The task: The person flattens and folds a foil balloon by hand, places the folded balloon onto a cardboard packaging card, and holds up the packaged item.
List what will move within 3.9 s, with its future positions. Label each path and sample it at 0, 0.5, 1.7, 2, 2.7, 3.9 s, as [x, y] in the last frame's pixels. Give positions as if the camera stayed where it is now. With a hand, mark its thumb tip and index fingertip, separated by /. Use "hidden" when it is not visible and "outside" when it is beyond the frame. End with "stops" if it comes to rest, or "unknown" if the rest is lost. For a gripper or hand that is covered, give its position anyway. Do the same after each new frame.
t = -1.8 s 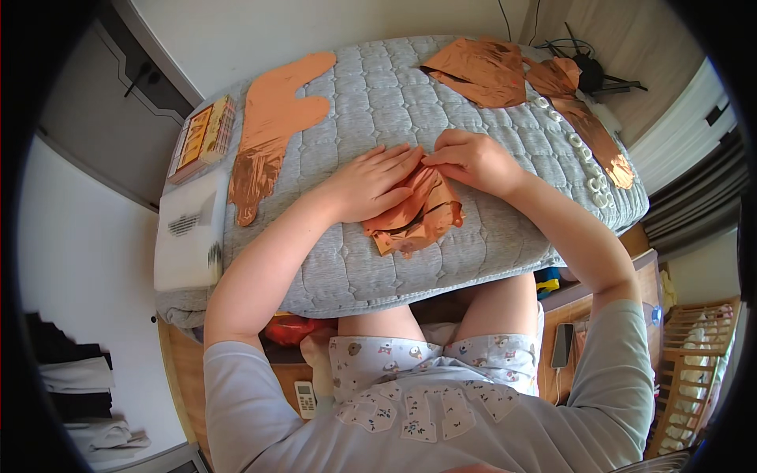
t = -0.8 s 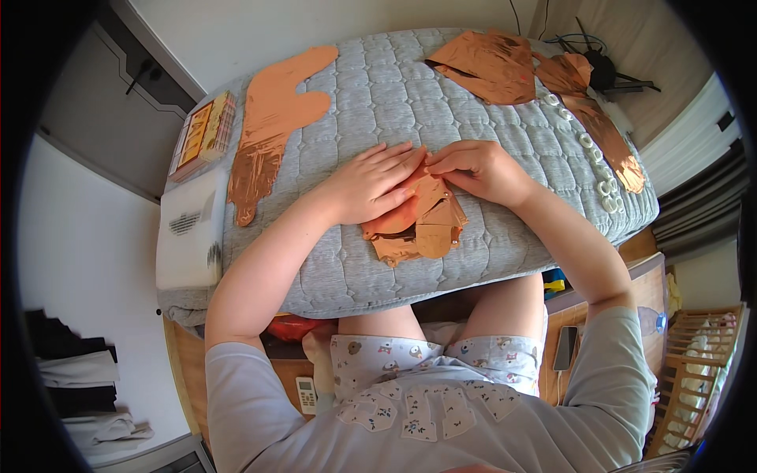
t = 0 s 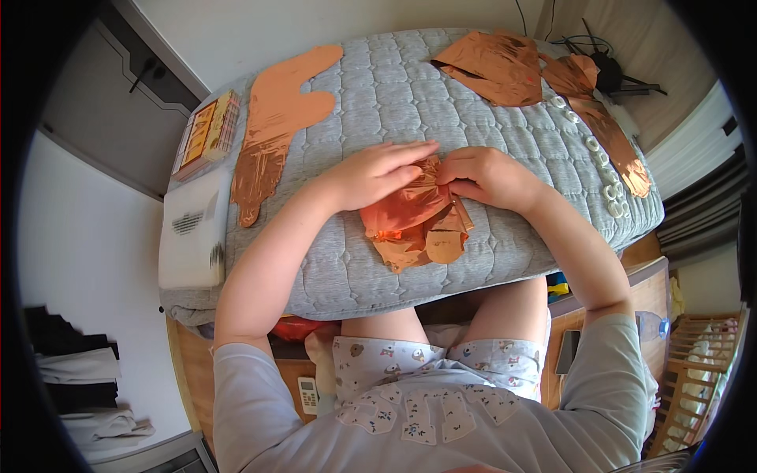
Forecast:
copper foil balloon: [415, 215] [420, 224] [419, 220] [424, 217] [420, 217] [438, 216]
left hand: [420, 178]/[435, 148] [432, 193]/[441, 159] [431, 224]/[443, 157] [424, 199]/[444, 156] [418, 177]/[439, 150] [416, 198]/[405, 163]
right hand: [455, 191]/[447, 182] [458, 202]/[445, 186] [459, 225]/[451, 212] [450, 202]/[453, 199] [431, 186]/[434, 173] [444, 210]/[440, 200]

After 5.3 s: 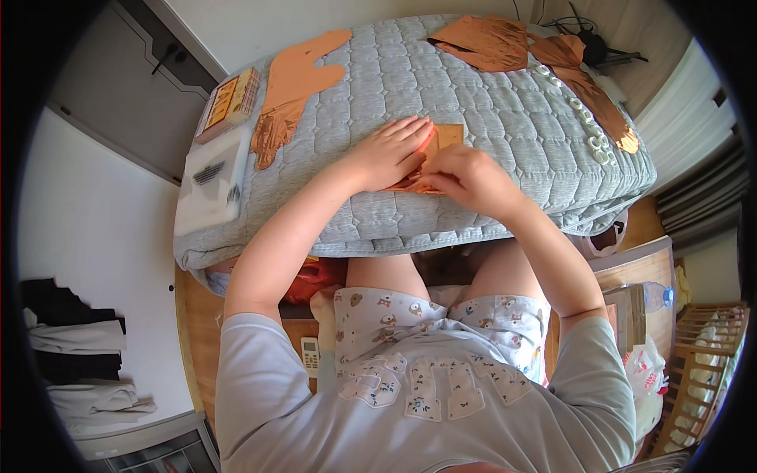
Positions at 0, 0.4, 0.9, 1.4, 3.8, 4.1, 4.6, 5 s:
copper foil balloon: [433, 156] [421, 160] [413, 162] [414, 164] [426, 78] [431, 76] [418, 80] [529, 37]
cardboard packaging card: [221, 103] [221, 103] [221, 103] [221, 103] [220, 99] [230, 91] [223, 38] [414, 73]
left hand: [418, 155]/[428, 124] [409, 147]/[418, 115] [377, 192]/[409, 133] [377, 197]/[409, 134] [255, 94]/[244, 87] [242, 104]/[237, 107] [213, 67]/[210, 67] [352, 71]/[342, 58]
right hand: [432, 186]/[428, 178] [420, 157]/[423, 153] [420, 160]/[420, 155] [421, 162]/[420, 157] [450, 68]/[444, 68] [450, 72]/[445, 71] [438, 75]/[434, 73] [545, 47]/[541, 44]

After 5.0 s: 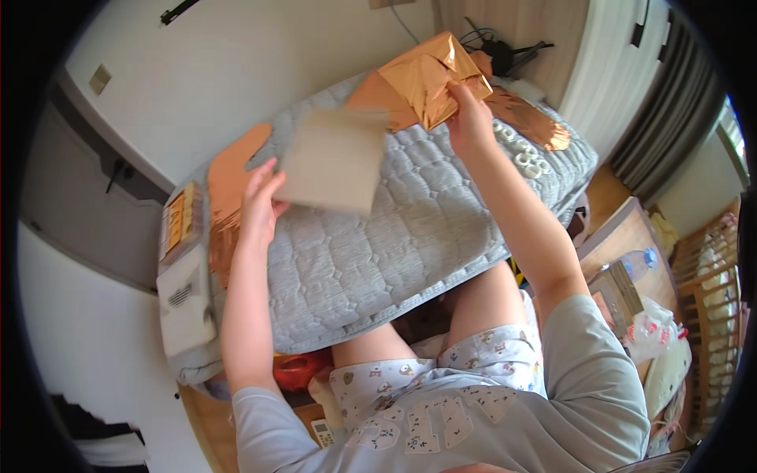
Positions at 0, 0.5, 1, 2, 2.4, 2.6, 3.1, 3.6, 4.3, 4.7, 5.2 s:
copper foil balloon: [433, 79] [469, 78] [445, 95] [425, 90] [337, 183] [337, 165] [350, 181] [354, 207] [351, 224] [348, 233] [355, 233]
cardboard packaging card: [332, 161] [462, 336] [460, 335] [345, 230] [353, 252] stops
left hand: [277, 173]/[268, 159] [427, 351]/[463, 327] [433, 349]/[456, 318] [323, 219]/[299, 196] [236, 324]/[213, 314] [239, 350]/[222, 336] [243, 354]/[231, 333] [303, 263]/[287, 239] [345, 242]/[320, 202] [349, 247]/[327, 205] [354, 259]/[342, 212]
right hand: [451, 83]/[446, 80] [479, 74]/[477, 75] [451, 87]/[454, 89] [452, 90]/[427, 94] [351, 159]/[343, 164] [352, 149]/[347, 153] [360, 165]/[357, 164] [357, 196]/[361, 193] [348, 217]/[353, 197] [357, 239]/[342, 202] [371, 250]/[352, 197]

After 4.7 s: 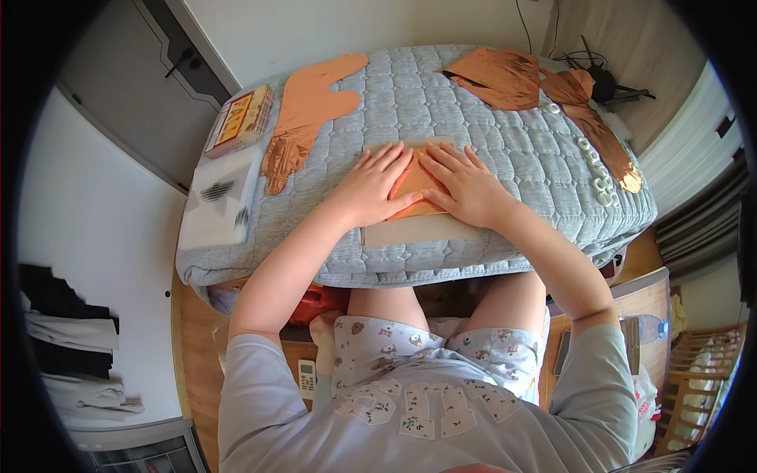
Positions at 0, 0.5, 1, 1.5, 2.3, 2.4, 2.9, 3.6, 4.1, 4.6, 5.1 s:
copper foil balloon: [419, 184] [426, 186] [426, 188] [433, 189] [416, 191] [416, 192] [414, 196] [417, 189] [412, 189] [408, 222] [411, 200]
cardboard packaging card: [420, 216] [420, 216] [420, 216] [420, 216] [420, 216] [420, 216] [420, 216] [411, 201] [407, 200] [407, 235] [409, 209]
clear plastic packaging bag: hidden hidden hidden hidden hidden hidden hidden [223, 203] [220, 206] [313, 226] [315, 192]
left hand: [416, 198]/[405, 151] [417, 211]/[419, 162] [410, 224]/[414, 163] [414, 233]/[411, 165] [408, 226]/[398, 181] [407, 228]/[397, 184] [404, 239]/[396, 188] [213, 224]/[196, 214] [220, 216]/[216, 209] [322, 208]/[320, 190] [321, 187]/[297, 168]
right hand: [427, 193]/[423, 153] [437, 209]/[433, 152] [458, 233]/[435, 154] [447, 174]/[445, 131] [414, 212]/[412, 163] [414, 215]/[412, 164] [410, 224]/[411, 168] [405, 214]/[404, 162] [400, 212]/[400, 162] [396, 253]/[388, 199] [393, 222]/[395, 174]

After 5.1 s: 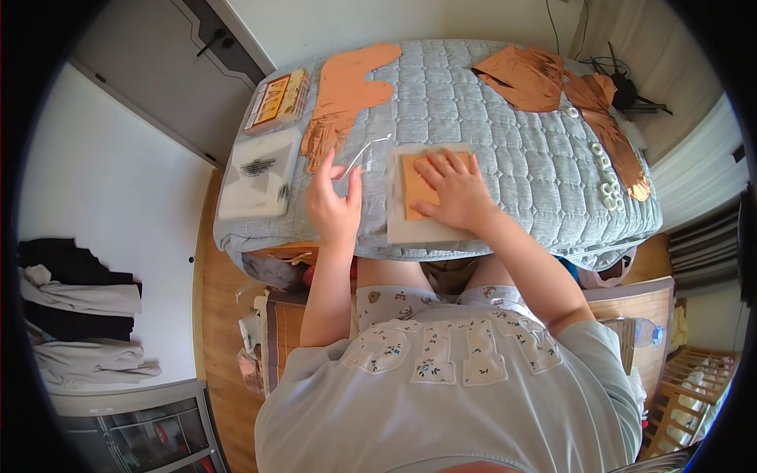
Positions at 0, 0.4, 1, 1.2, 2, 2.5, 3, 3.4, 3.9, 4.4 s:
copper foil balloon: [434, 186] [495, 152] [480, 162] [478, 157] hidden hidden [484, 150] [477, 174] [460, 171] [424, 173]
cardboard packaging card: [432, 194] [487, 158] [476, 169] [475, 165] hidden hidden [477, 157] [471, 183] [458, 182] [427, 181]
clear plastic packaging bag: [352, 175] [379, 187] [376, 192] [370, 195] [381, 196] [380, 197] [386, 195] [394, 189] [404, 182] [406, 181]
left hand: [357, 171]/[337, 153] [407, 199]/[396, 178] [425, 199]/[415, 168] [428, 194]/[411, 161] [428, 179]/[420, 155] [430, 188]/[419, 161] [427, 178]/[417, 153] unknown
right hand: [417, 204]/[422, 161] [476, 163]/[487, 130] [464, 177]/[468, 140] [460, 168]/[470, 134] unknown

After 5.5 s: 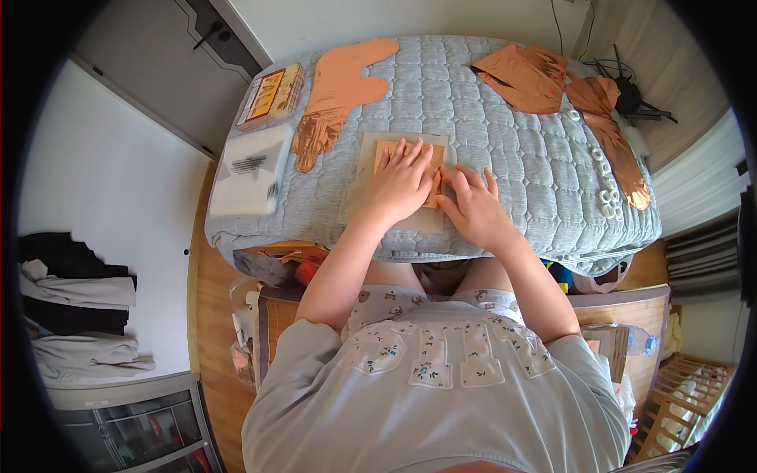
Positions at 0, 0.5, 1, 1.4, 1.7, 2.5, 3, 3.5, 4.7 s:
copper foil balloon: [408, 174] [393, 173] [414, 172] [459, 174] [451, 175] [467, 187] stops
cardboard packaging card: [401, 183] [387, 182] [408, 180] [450, 184] [452, 184] [456, 189] stops
clear plastic packaging bag: [396, 183] [387, 182] [408, 180] [450, 184] [452, 184] [456, 189] stops
thin clear plastic straw: hidden hidden hidden hidden hidden [523, 214] [501, 190] [493, 178] [493, 178]
left hand: [432, 173]/[427, 147] [431, 173]/[427, 149] [448, 194]/[456, 163] [466, 219]/[498, 197] [470, 230]/[495, 206] [462, 211]/[463, 168] unknown
right hand: [442, 199]/[447, 173] [434, 203]/[442, 185] [498, 207]/[502, 186] [637, 159]/[641, 155] [637, 157]/[637, 161] [530, 228]/[536, 227] [506, 214]/[513, 207] [459, 249]/[473, 213] [482, 236]/[493, 215]

